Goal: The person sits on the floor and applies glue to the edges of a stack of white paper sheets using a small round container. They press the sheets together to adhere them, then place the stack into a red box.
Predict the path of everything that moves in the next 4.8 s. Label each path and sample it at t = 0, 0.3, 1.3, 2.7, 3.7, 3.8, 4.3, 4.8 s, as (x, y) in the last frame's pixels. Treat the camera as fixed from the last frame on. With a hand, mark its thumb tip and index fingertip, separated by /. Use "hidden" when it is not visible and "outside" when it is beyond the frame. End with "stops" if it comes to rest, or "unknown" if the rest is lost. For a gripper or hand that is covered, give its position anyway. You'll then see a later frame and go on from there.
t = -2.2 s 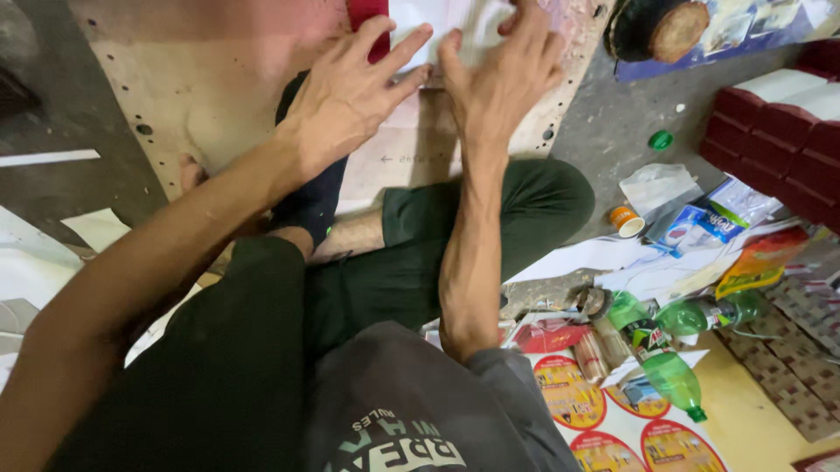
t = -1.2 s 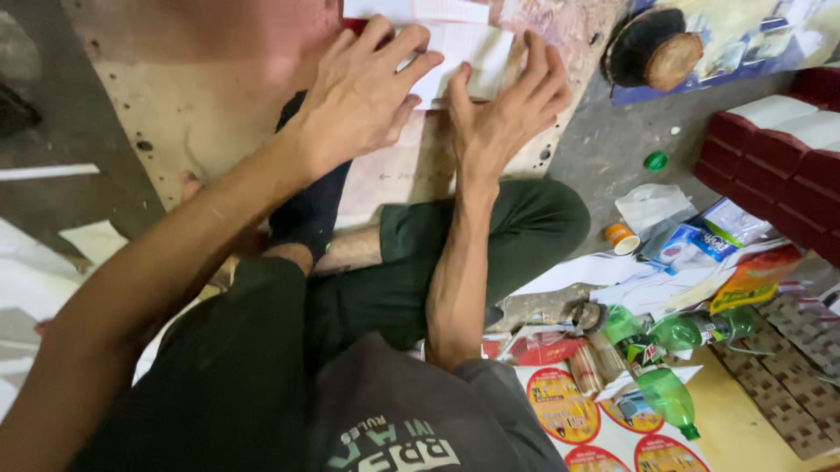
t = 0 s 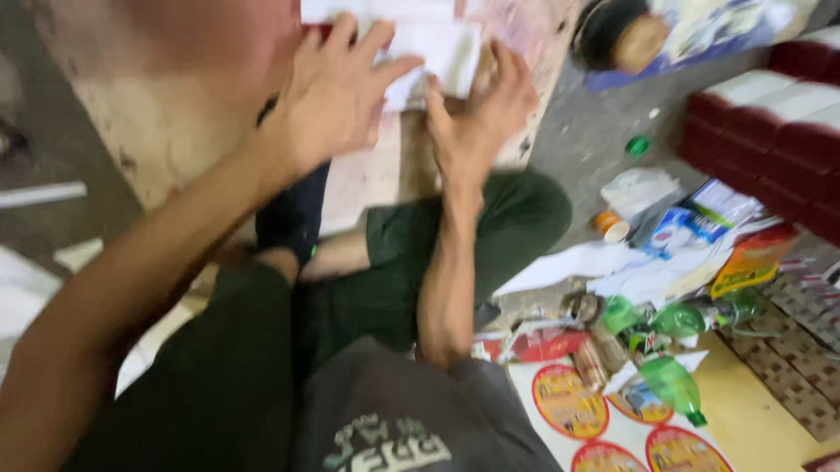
round black glue brush with wooden handle: (622, 35) (614, 50) (430, 63) (501, 45) (423, 35) (428, 62) (500, 57) (532, 99)
left hand: (375, 107)/(415, 57) (384, 106)/(394, 63) (387, 105)/(373, 3) (377, 87)/(405, 68) (365, 95)/(376, 9) (381, 101)/(386, 26) (395, 125)/(415, 107) (387, 98)/(410, 74)
right hand: (445, 71)/(517, 34) (613, 34)/(683, 20) (439, 81)/(476, 34) (480, 57)/(516, 23) (409, 58)/(442, 29) (423, 63)/(457, 32) (479, 71)/(514, 47) (487, 89)/(545, 71)

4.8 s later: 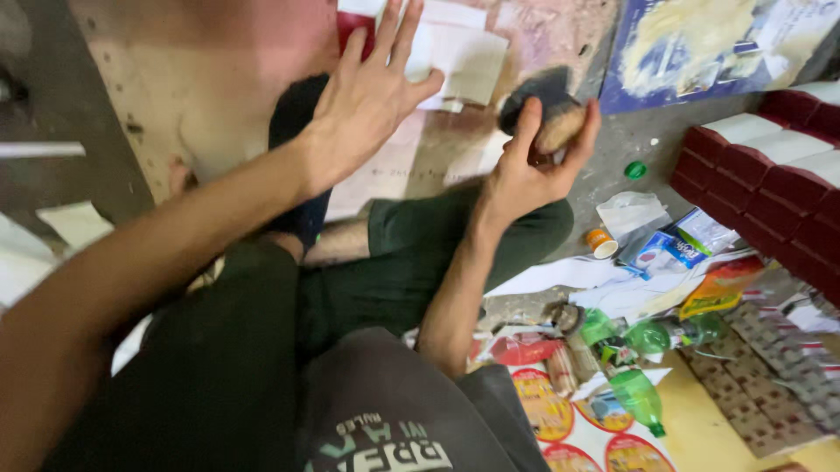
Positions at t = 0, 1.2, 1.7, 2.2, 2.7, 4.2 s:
round black glue brush with wooden handle: (546, 115) (647, 88) (629, 76) stops
stack of white and red paper sheets: (425, 52) (425, 52) (449, 71) (478, 86) (345, 126) (360, 102)
left hand: (403, 97)/(429, 76) (407, 93)/(413, 42) (427, 61)/(436, 36) (382, 61)/(410, 14) (325, 79)/(344, 58) (338, 104)/(321, 56)
right hand: (504, 100)/(560, 90) (620, 79)/(677, 75) (474, 111)/(499, 46) (405, 149)/(457, 124) (406, 119)/(407, 100) (400, 118)/(404, 94)

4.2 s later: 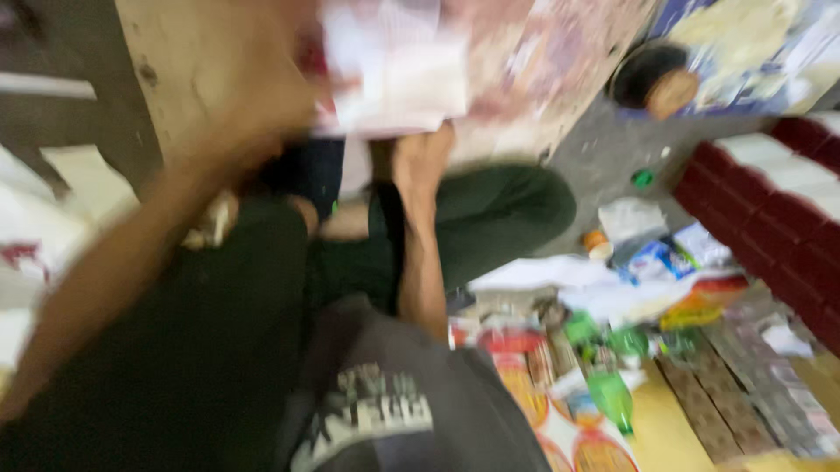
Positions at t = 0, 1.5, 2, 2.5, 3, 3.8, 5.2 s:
stack of white and red paper sheets: (387, 76) (357, 17) (360, 30) (366, 62) (375, 85) (368, 75) (332, 40)
left hand: (355, 74)/(343, 20) (340, 70)/(330, 18) (341, 72)/(341, 46) (339, 71)/(334, 38) (343, 73)/(328, 34) (342, 71)/(334, 16) (298, 28)/outside
right hand: (416, 96)/(424, 72) (416, 97)/(419, 79) (414, 106)/(415, 82) (418, 106)/(416, 89) (421, 98)/(424, 77) (406, 83)/(411, 59) (429, 220)/(421, 186)

